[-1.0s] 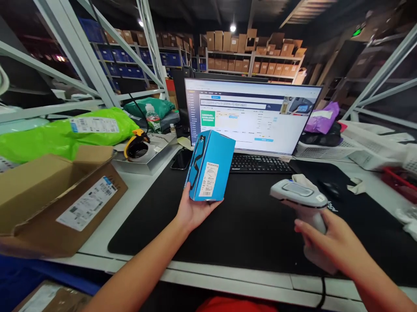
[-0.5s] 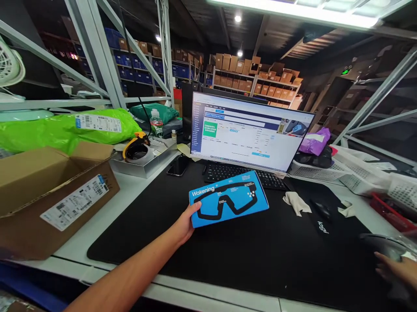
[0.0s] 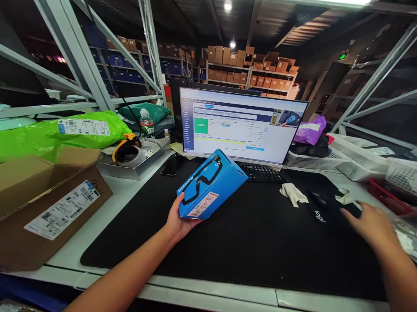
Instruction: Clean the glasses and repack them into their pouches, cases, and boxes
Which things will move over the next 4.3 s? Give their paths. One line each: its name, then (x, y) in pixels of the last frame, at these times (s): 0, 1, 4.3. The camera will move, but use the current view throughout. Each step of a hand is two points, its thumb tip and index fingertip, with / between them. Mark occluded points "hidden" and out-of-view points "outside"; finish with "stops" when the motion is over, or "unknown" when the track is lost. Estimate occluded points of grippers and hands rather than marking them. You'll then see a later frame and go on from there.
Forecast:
blue glasses box: (211, 185) (204, 180) (234, 233)
gray barcode scanner: (407, 237) hidden (362, 227)
left hand: (186, 194)/(195, 192) (181, 191)/(201, 193) (185, 134)/(181, 130)
right hand: (335, 205)/(347, 200) (308, 194)/(311, 191) (334, 231)/(338, 221)

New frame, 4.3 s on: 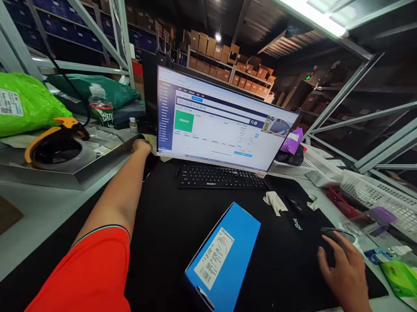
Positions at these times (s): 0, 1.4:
gray barcode scanner: (340, 240) outside
label with yellow backing: (149, 141) (205, 188)
left hand: (163, 130)/(157, 125) (199, 215)/(223, 211)
right hand: (319, 246)/(323, 237) (214, 208)/(209, 208)

